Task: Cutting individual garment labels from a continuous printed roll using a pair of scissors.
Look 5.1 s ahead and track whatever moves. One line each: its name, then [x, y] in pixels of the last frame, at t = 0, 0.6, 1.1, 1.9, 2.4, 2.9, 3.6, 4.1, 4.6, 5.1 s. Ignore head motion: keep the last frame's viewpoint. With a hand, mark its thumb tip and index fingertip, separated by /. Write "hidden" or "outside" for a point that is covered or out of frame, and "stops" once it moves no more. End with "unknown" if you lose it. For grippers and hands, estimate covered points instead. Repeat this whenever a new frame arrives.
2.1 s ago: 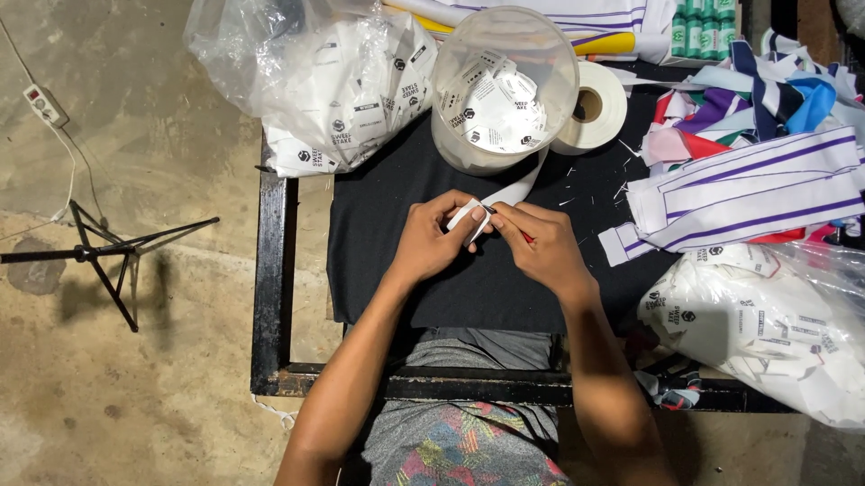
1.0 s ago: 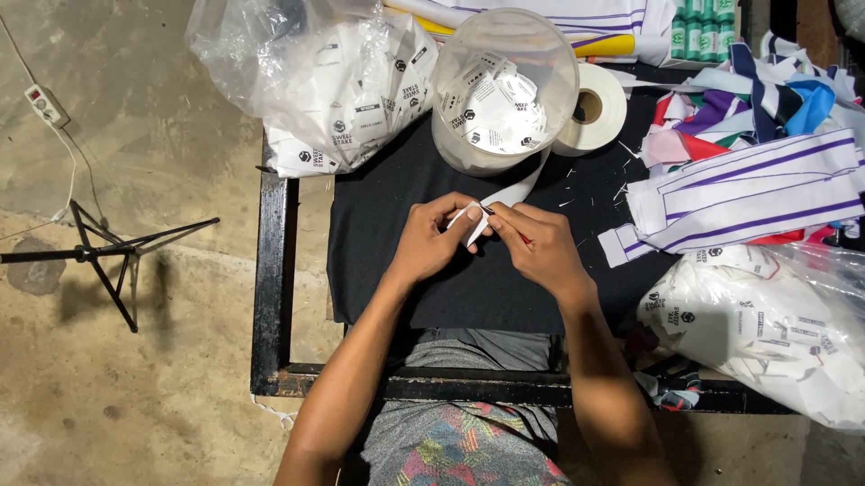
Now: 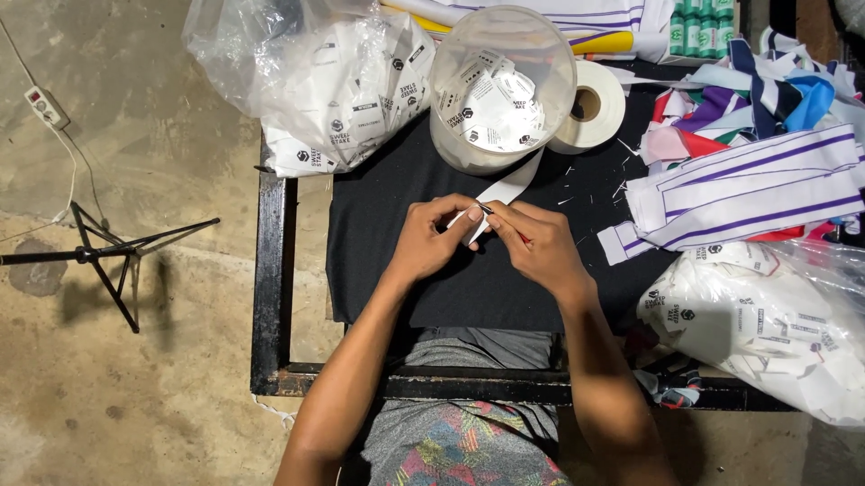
small red-handled thread scissors: [510, 225] [509, 226] [509, 227] [507, 227] [506, 228] [508, 227] [525, 215] [523, 218] [534, 222] [558, 200]
left hand: [486, 215]/[497, 214] [487, 217]/[496, 216] [484, 218]/[493, 220] [483, 218]/[495, 221] [480, 216]/[491, 219] [482, 219]/[492, 220] [478, 222]/[486, 226] [481, 226]/[489, 230] [479, 224]/[489, 227] [477, 215]/[486, 216]
right hand: [492, 215]/[477, 205] [492, 216]/[477, 204] [489, 218]/[475, 204] [489, 218]/[475, 203] [488, 215]/[473, 203] [491, 214]/[476, 204] [503, 214]/[491, 193] [494, 215]/[492, 212] [504, 216]/[508, 230] [533, 198]/[529, 210]

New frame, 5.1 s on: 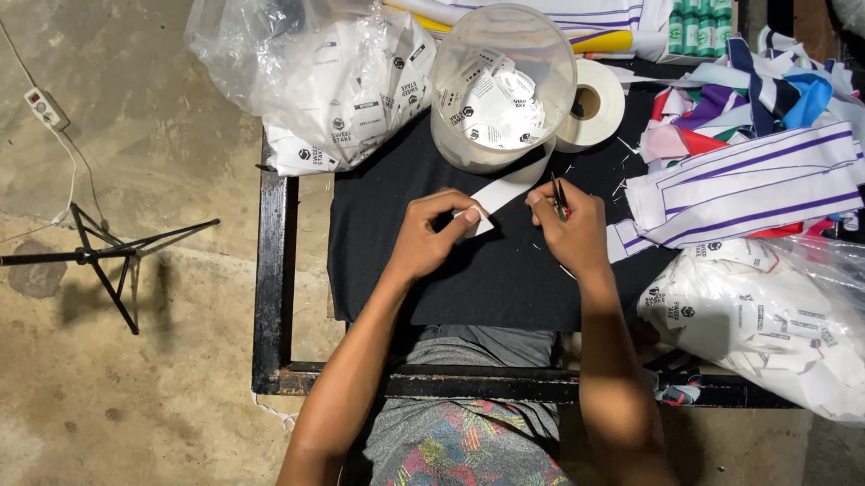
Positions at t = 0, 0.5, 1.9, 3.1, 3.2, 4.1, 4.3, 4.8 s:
small red-handled thread scissors: [558, 197] [560, 193] [546, 206] [517, 228] [516, 228] [510, 230] stops
white printed label ribbon on a roll: [499, 194] [485, 217] stops
left hand: [478, 212]/[487, 213] [431, 213]/[438, 227] [483, 235]/[489, 212] [488, 232]/[498, 207] [489, 236]/[500, 210] stops
right hand: [534, 195]/[530, 208] [526, 188]/[525, 191] [522, 200]/[509, 189] [514, 233]/[498, 225] [513, 233]/[497, 225] [507, 231]/[491, 227] stops

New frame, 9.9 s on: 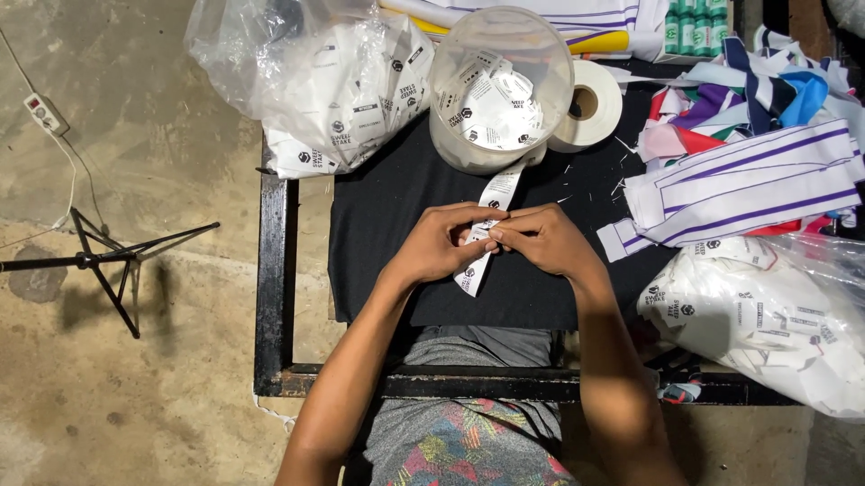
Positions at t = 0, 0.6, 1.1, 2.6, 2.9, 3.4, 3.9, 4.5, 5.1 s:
small red-handled thread scissors: [508, 231] [508, 231] [506, 230] [537, 222] [548, 212] [531, 204] [533, 205] [534, 206] [538, 212]
white printed label ribbon on a roll: [485, 227] [484, 226] [485, 225] [492, 218] [517, 199] [511, 204] [514, 205] [518, 202] [516, 210]
single white garment label: hidden hidden hidden hidden [493, 235] [469, 203] [526, 21] hidden hidden
left hand: [493, 246]/[507, 215] [493, 247]/[508, 215] [492, 247]/[507, 215] [492, 236]/[503, 211] [494, 236]/[498, 237] [466, 213]/[470, 213] [494, 70]/[515, 56] [493, 90]/[485, 37] [497, 218]/[502, 201]
right hand: [493, 233]/[479, 232] [495, 231]/[481, 233] [494, 231]/[481, 234] [504, 230]/[501, 227] [514, 213]/[508, 208] [513, 212]/[497, 201] [508, 208]/[501, 215] [514, 210]/[522, 238] [519, 225]/[512, 232]

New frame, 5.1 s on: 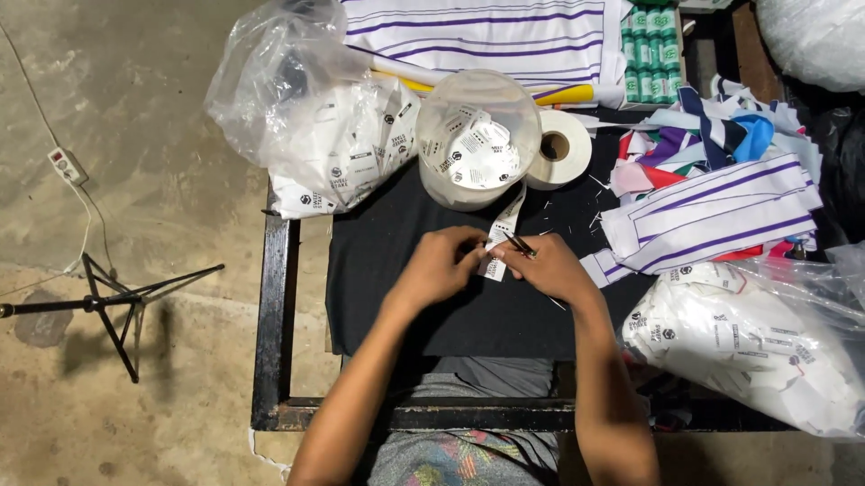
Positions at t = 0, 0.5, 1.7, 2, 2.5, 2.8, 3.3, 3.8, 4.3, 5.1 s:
small red-handled thread scissors: [519, 244] [545, 225] [594, 210] [599, 219] [539, 236] [517, 254] [504, 259] [500, 259] stops
white printed label ribbon on a roll: [499, 243] [504, 252] [502, 267] [468, 263] [459, 259] [460, 259] [463, 259] stops
left hand: [481, 251]/[486, 235] [488, 264]/[491, 237] [494, 302]/[504, 286] [477, 277]/[476, 259] [473, 266]/[475, 247] [471, 266]/[475, 238] [470, 273]/[479, 233] [471, 277]/[482, 248] stops
right hand: [501, 257]/[496, 264] [504, 236]/[516, 227] [570, 206]/[582, 188] [581, 202]/[573, 199] [527, 235]/[514, 224] [500, 264]/[486, 252] [504, 269]/[491, 256] [494, 266]/[481, 257] stops

